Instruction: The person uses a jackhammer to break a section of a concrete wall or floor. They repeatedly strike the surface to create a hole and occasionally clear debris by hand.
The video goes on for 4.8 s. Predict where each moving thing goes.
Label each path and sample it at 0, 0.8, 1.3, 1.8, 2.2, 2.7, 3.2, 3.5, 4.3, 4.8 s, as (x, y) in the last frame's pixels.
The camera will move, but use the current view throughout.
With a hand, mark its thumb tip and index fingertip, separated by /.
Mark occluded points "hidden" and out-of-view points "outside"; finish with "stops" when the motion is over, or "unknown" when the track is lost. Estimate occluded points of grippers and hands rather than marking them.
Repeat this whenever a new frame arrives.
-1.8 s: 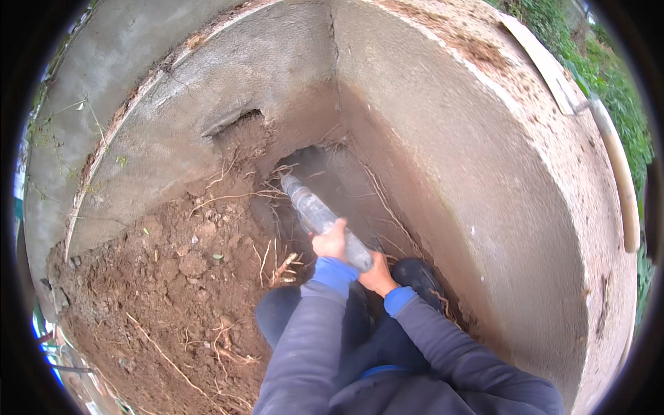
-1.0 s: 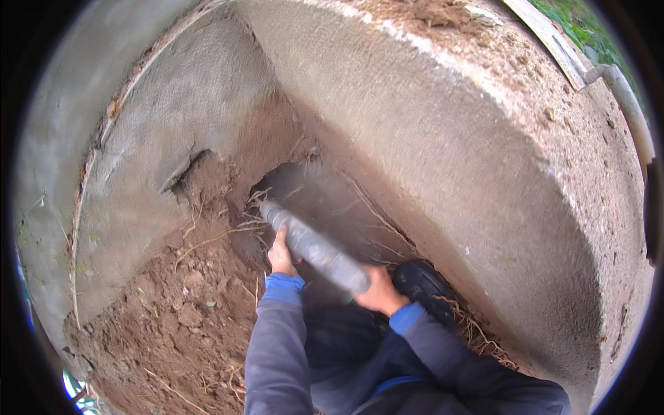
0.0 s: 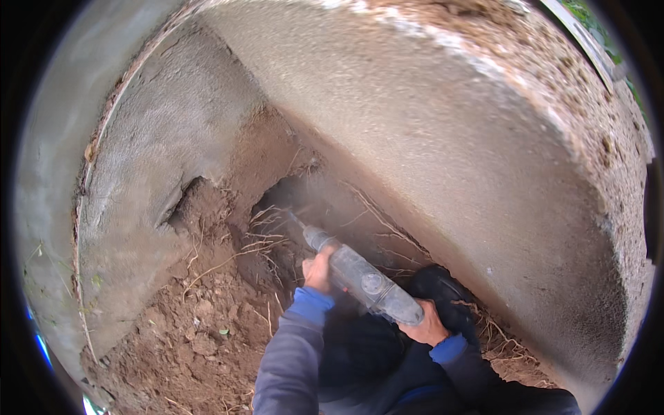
gray electric jackhammer: (360, 280) (349, 287) (328, 262) (337, 274) (327, 269) (317, 268) (353, 282) (327, 272) (350, 239) (367, 275)
left hand: (338, 247)/(333, 247) (306, 245)/(312, 244) (289, 224)/(294, 227) (311, 238)/(314, 244) (291, 234)/(296, 235) (285, 232)/(296, 234) (323, 239)/(326, 241) (292, 219)/(302, 223) (370, 300)/(356, 291) (339, 276)/(348, 278)
right hand: (395, 320)/(397, 305) (402, 323)/(406, 315) (366, 295)/(366, 284) (374, 311)/(372, 293) (371, 304)/(370, 290) (355, 303)/(353, 287) (394, 335)/(392, 320) (359, 329)/(358, 310) (391, 275)/(391, 270) (391, 317)/(392, 310)

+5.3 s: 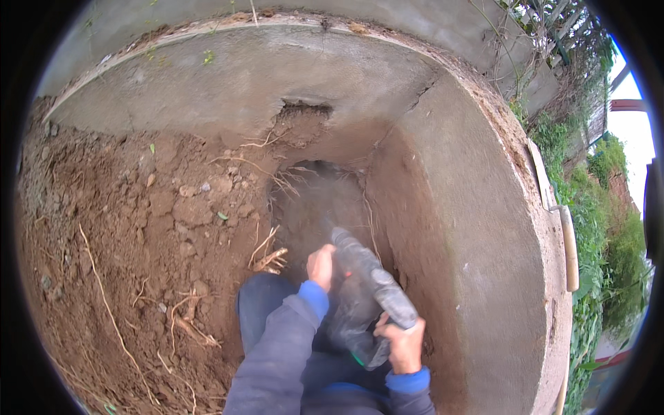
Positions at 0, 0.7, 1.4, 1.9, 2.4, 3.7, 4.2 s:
gray electric jackhammer: (366, 285) (381, 248) (356, 254) (337, 237) (343, 261) (337, 249) (342, 251)
left hand: (330, 247)/(334, 252) (341, 233)/(329, 231) (332, 247)/(315, 239) (316, 225)/(303, 217) (318, 250)/(302, 246) (310, 234)/(299, 231) (323, 238)/(315, 238)
right hand: (382, 330)/(382, 319) (415, 316)/(414, 303) (376, 315)/(375, 308) (357, 275)/(356, 271) (368, 306)/(364, 302) (356, 289)/(354, 289) (365, 293)/(370, 277)

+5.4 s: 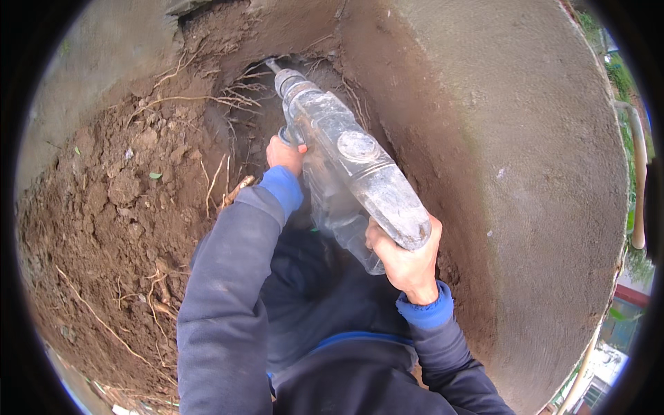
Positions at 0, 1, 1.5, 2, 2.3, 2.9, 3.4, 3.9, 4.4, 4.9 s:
gray electric jackhammer: (344, 161) (320, 149) (325, 146) (330, 145) (332, 150) (333, 169) (338, 158) (319, 141) (327, 168) (324, 117)
left hand: (302, 142)/(291, 138) (291, 133)/(277, 134) (298, 131)/(285, 131) (284, 122)/(277, 121) (285, 127)/(277, 125) (287, 143)/(277, 138) (289, 133)/(278, 125) (270, 121)/(264, 115) (282, 133)/(277, 127) (300, 103)/(292, 104)
right hand: (373, 229)/(371, 219) (342, 197)/(337, 197) (350, 193)/(352, 191) (370, 173)/(372, 173) (372, 177)/(368, 179) (377, 201)/(378, 197) (381, 184)/(379, 186) (355, 171)/(354, 176) (372, 215)/(369, 217) (341, 119)/(350, 110)

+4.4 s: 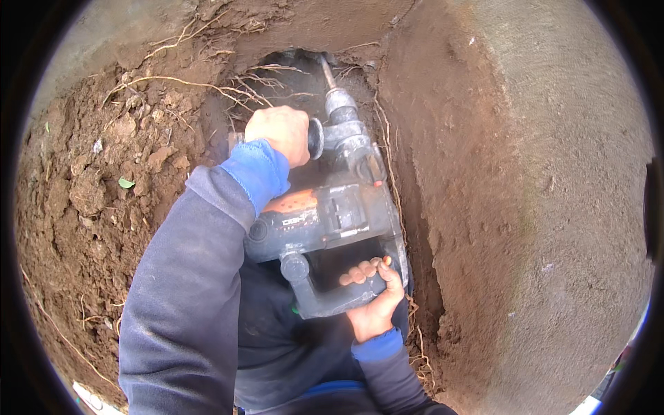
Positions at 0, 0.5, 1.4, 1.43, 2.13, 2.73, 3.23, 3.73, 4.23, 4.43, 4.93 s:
gray electric jackhammer: (342, 203) (353, 142) (346, 127) (345, 128) (360, 215) (367, 190) (343, 130) (334, 191) (346, 166) (337, 155) (310, 156)
left hand: (294, 148)/(289, 138) (320, 114)/(309, 112) (324, 110)/(310, 110) (325, 110)/(312, 109) (335, 184)/(302, 185) (341, 154)/(323, 147) (319, 115)/(299, 119) (309, 171)/(291, 171) (310, 146)/(304, 137) (308, 141)/(301, 134) (286, 155)/(282, 155)
right hand: (386, 266)/(381, 268) (396, 165)/(405, 152) (369, 126)/(375, 121) (362, 132)/(369, 125) (396, 276)/(397, 270) (382, 278)/(382, 275) (368, 148)/(368, 144) (367, 243)/(367, 235) (395, 276)/(405, 246) (379, 250)/(389, 221) (336, 175)/(336, 163)

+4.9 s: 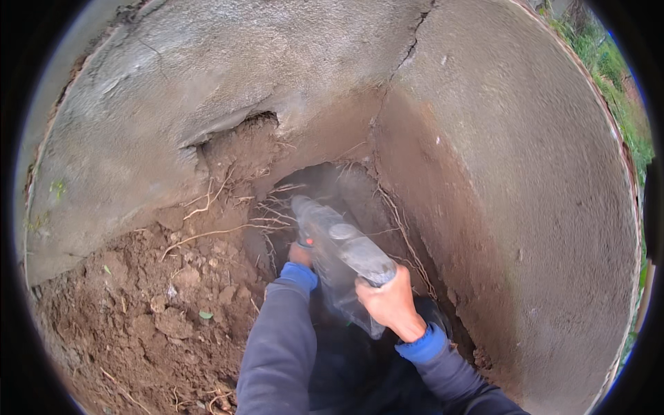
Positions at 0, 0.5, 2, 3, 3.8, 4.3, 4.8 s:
gray electric jackhammer: (338, 247) (364, 278) (363, 282) (338, 290) (336, 279) (341, 281) (345, 283)
left hand: (318, 242)/(314, 241) (323, 246)/(324, 241) (322, 261)/(305, 250) (322, 259)/(316, 256) (324, 229)/(324, 242) (349, 237)/(350, 244) (359, 233)/(361, 242)
right hand: (359, 278)/(358, 267) (423, 361)/(427, 341) (407, 315)/(406, 312) (353, 313)/(353, 315) (350, 305)/(350, 310) (358, 299)/(350, 310) (354, 299)/(353, 308)

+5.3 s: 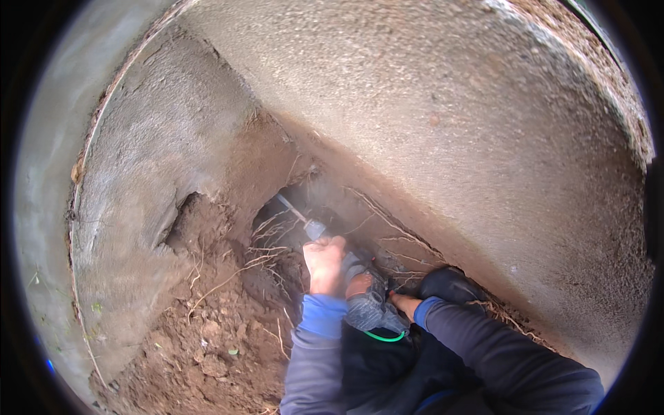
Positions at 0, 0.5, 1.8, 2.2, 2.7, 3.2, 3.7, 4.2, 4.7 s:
gray electric jackhammer: (360, 282) (357, 282) (348, 269) (346, 263) (342, 265) (346, 249) (359, 290) (351, 280) (347, 256)
left hand: (338, 240)/(341, 247) (335, 240)/(337, 248) (312, 226)/(312, 231) (304, 201)/(306, 209) (292, 204)/(295, 215) (252, 228)/(250, 245) (286, 248)/(290, 259) (308, 232)/(311, 244) (291, 218)/(294, 230)
right hand: (387, 293)/(386, 305) (385, 293)/(384, 304) (379, 287)/(377, 292) (382, 286)/(379, 287) (385, 286)/(382, 286) (408, 264)/(412, 258) (402, 317)/(405, 317) (384, 302)/(385, 306) (382, 272)/(384, 278)

